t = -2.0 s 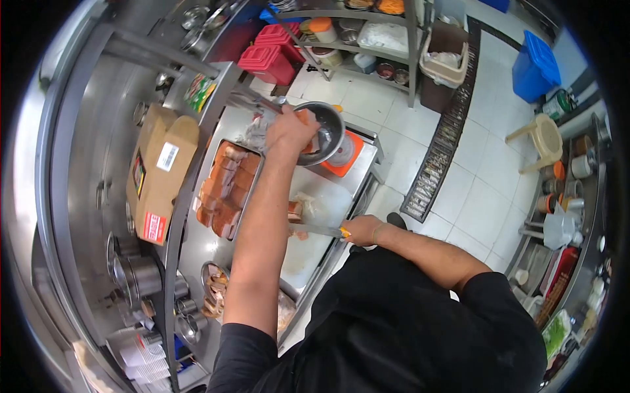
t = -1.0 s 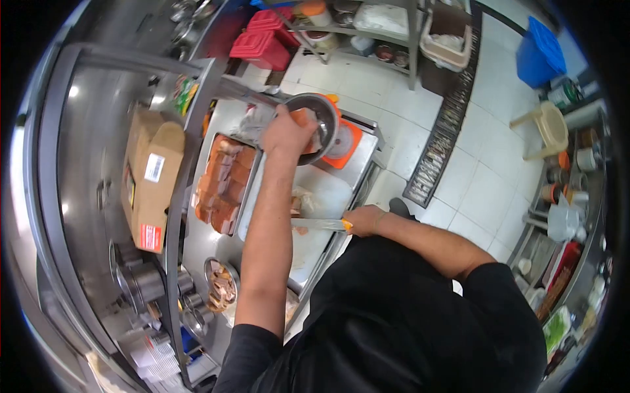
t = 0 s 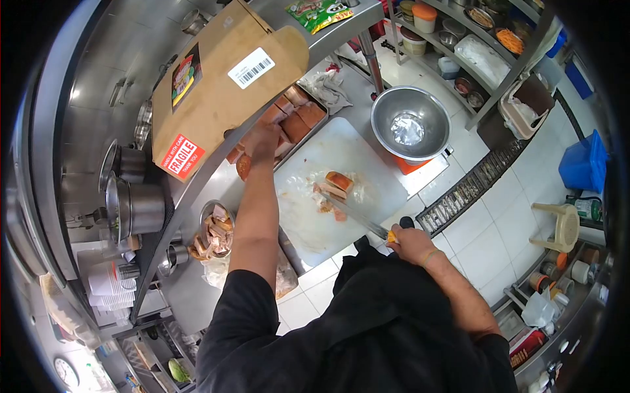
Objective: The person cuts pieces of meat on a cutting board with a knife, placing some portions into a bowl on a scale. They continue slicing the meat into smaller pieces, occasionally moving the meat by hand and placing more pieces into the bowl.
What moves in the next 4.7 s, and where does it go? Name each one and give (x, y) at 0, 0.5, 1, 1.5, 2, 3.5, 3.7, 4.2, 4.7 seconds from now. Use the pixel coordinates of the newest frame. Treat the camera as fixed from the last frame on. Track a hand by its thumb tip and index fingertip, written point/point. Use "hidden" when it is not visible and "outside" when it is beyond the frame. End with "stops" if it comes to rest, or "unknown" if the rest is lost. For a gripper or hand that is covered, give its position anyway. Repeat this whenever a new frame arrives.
knife with yellow handle: (362, 218) (392, 226) (389, 215) (389, 192) (402, 221) (366, 217) (363, 227) (352, 235) (334, 242)
trimmed pork belly block: (270, 136) (261, 154) stops
bunch of pork trimmings: (335, 190) (343, 191) (333, 211) (315, 226) (301, 226) (301, 226) (301, 226) (307, 226) (300, 227)
crumpled clear plastic wrap: (358, 190) (358, 190) (358, 190) (358, 190) (343, 183) (229, 264) (223, 270) hidden hidden
left hand: (281, 123)/(257, 125) (337, 195)/(346, 179) (341, 224)/(335, 202) (325, 232)/(310, 215) (342, 193)/(329, 176) (238, 261)/(231, 272) (230, 268)/(225, 278) (319, 224)/(303, 214) (311, 225)/(293, 217)
right hand: (389, 245)/(397, 235) (418, 258)/(429, 249) (411, 242)/(422, 233) (404, 213)/(417, 205) (428, 254)/(440, 246) (392, 244)/(405, 235) (386, 252)/(401, 248) (368, 253)/(373, 250) (346, 256)/(355, 252)

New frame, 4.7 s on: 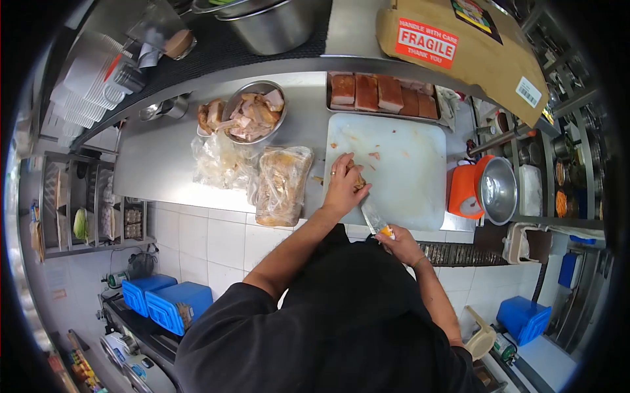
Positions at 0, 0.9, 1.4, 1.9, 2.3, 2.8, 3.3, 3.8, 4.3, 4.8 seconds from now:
knife with yellow handle: (372, 216) (381, 187) (350, 206) (351, 205) (369, 210) (432, 251) (406, 198) (396, 193) (387, 174) (383, 169)
bunch of pork trimmings: (354, 180) (245, 127) hidden hidden hidden hidden hidden hidden hidden hidden
large plastic-wrapped pork slab: (283, 185) (283, 185) (283, 185) (291, 182) (319, 167) (383, 173) (384, 175) (384, 173) stops
left hand: (368, 187)/(362, 167) (253, 146)/(240, 142) (270, 196)/(262, 202) (282, 181)/(283, 182) (323, 181)/(306, 167) (375, 209)/(382, 193) (359, 201)/(356, 154) (376, 202)/(376, 155) stops
right hand: (376, 236)/(381, 238) (384, 213)/(396, 214) (373, 233)/(385, 228) (370, 230)/(382, 225) (384, 240)/(393, 242) (437, 286)/(441, 289) (415, 243)/(425, 241) (404, 239)/(414, 238) (397, 213)/(405, 214) (396, 206)/(399, 203)

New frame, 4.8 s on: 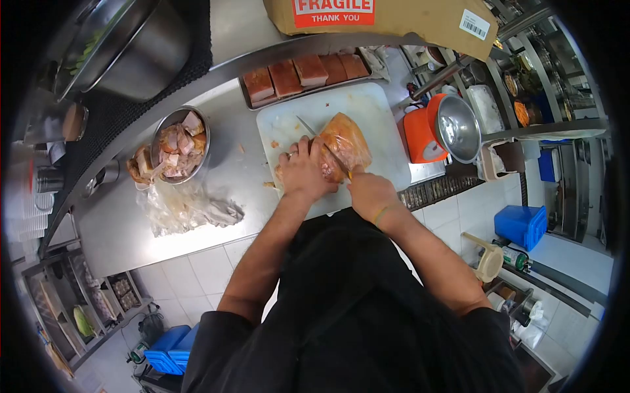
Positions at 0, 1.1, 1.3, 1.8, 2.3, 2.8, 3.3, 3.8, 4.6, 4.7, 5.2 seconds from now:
knife with yellow handle: (330, 151) (348, 179) (342, 179) (351, 183) (409, 186) (403, 186) (383, 166) (380, 157) (360, 137) (359, 136) (356, 131)
large plastic-wrapped pork slab: (329, 153) (328, 153) (327, 153) (291, 162) (284, 163) stops
thick cut pork chunk: hidden hidden hidden (345, 146) (343, 136) (357, 145) (355, 146) (357, 144) stops
left hand: (333, 188)/(317, 141) (334, 184)/(315, 139) (333, 184)/(314, 138) (315, 171)/(283, 133) (366, 149)/(334, 120) (343, 162)/(338, 119) (356, 169)/(343, 130) (355, 167)/(343, 126) (354, 166)/(344, 124) (354, 167)/(344, 124) (356, 161)/(346, 119)
right hand: (357, 184)/(360, 179) (366, 197)/(368, 194) (353, 185)/(354, 184) (379, 216)/(384, 209) (418, 229)/(426, 225) (409, 222)/(419, 218) (406, 204)/(415, 196) (408, 195)/(410, 190) (382, 168)/(385, 164) (382, 166)/(384, 162) (376, 159)/(380, 152)

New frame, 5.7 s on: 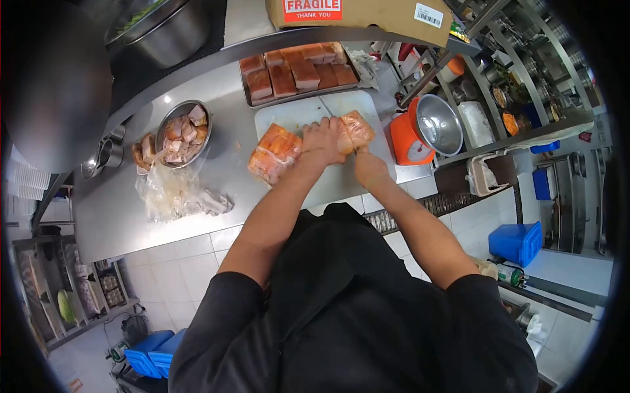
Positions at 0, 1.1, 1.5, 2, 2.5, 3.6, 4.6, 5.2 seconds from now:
knife with yellow handle: (342, 130) (366, 164) (367, 165) (366, 167) (368, 166) (386, 160) (374, 174) (373, 172)
orange-skinned pork end piece: (358, 129) (358, 129) (358, 129) (358, 129) (358, 129) (371, 116) stops
left hand: (341, 163)/(332, 126) (340, 158)/(333, 118) (342, 160)/(337, 119) (344, 162)/(338, 126) (345, 165)/(342, 130) (354, 159)/(338, 121) (345, 142)/(344, 135) (336, 191)/(336, 185)
right hand: (359, 164)/(363, 158) (388, 200)/(390, 192) (392, 205)/(394, 199) (387, 212)/(391, 206) (390, 201)/(390, 197) (400, 190)/(408, 187) (390, 210)/(399, 207) (390, 209)/(399, 207)

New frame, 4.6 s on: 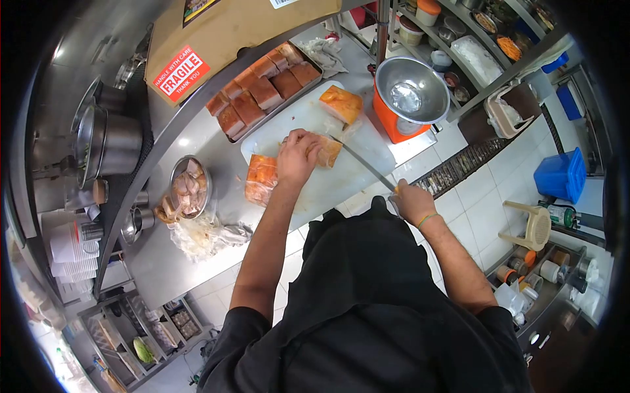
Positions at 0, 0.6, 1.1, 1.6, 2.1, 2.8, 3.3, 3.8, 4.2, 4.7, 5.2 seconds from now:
knife with yellow handle: (366, 165) (365, 163) (369, 165) (365, 161) (360, 164) (339, 147) (339, 145) (349, 157) (330, 143) (326, 143) (351, 142)
thin pork slice: hidden hidden hidden hidden hidden hidden hidden hidden (334, 139) (334, 139) (355, 136)
left hand: (319, 149)/(316, 141) (332, 196)/(331, 190) (320, 155)/(320, 128) (329, 147)/(305, 144) (329, 146)/(324, 137) (331, 148)/(325, 138) (329, 148)/(322, 137) (329, 150)/(320, 136) (327, 150)/(318, 136) (329, 155)/(320, 142) (333, 157)/(316, 135)
right hand: (394, 198)/(403, 191) (394, 197)/(404, 191) (395, 199)/(406, 192) (392, 200)/(402, 193) (391, 201)/(398, 196) (370, 180)/(371, 176) (372, 179)/(372, 178) (376, 191)/(378, 190) (358, 175)/(359, 170) (352, 175)/(355, 173) (381, 173)/(383, 168)

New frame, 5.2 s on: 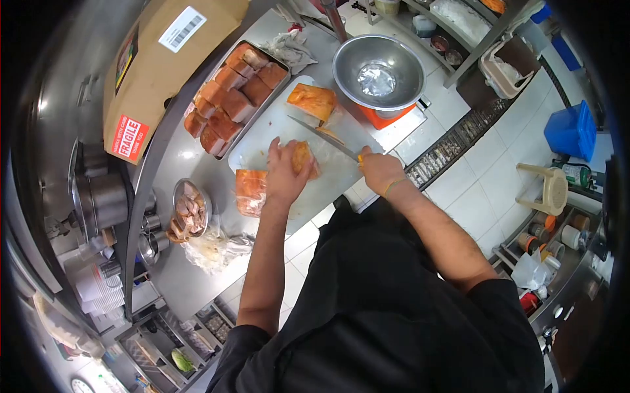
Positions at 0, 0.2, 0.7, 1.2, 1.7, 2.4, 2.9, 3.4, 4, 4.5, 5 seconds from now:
knife with yellow handle: (329, 140) (330, 139) (333, 154) (352, 147) (339, 176) (334, 180) (320, 172) (317, 168) (315, 164) (326, 170) (338, 161)
thick cut pork chunk: (301, 159) (302, 156) (309, 173) (314, 172) (309, 175) stops
left hand: (311, 160)/(290, 141) (319, 159)/(283, 143) (307, 172)/(292, 166) (327, 184)/(301, 154) (325, 181)/(295, 160) (324, 181)/(294, 161) (323, 180)/(294, 161) (323, 179)/(296, 158) (325, 180)/(296, 161) (324, 179)/(296, 161) (320, 176)/(300, 178)
right hand: (366, 166)/(369, 160) (367, 166)/(369, 159) (370, 186)/(376, 177) (389, 175)/(394, 167) (383, 205)/(388, 198) (377, 208)/(380, 202) (367, 201)/(369, 191) (357, 192)/(356, 185) (347, 181)/(350, 176) (360, 186)/(360, 182) (370, 186)/(375, 181)

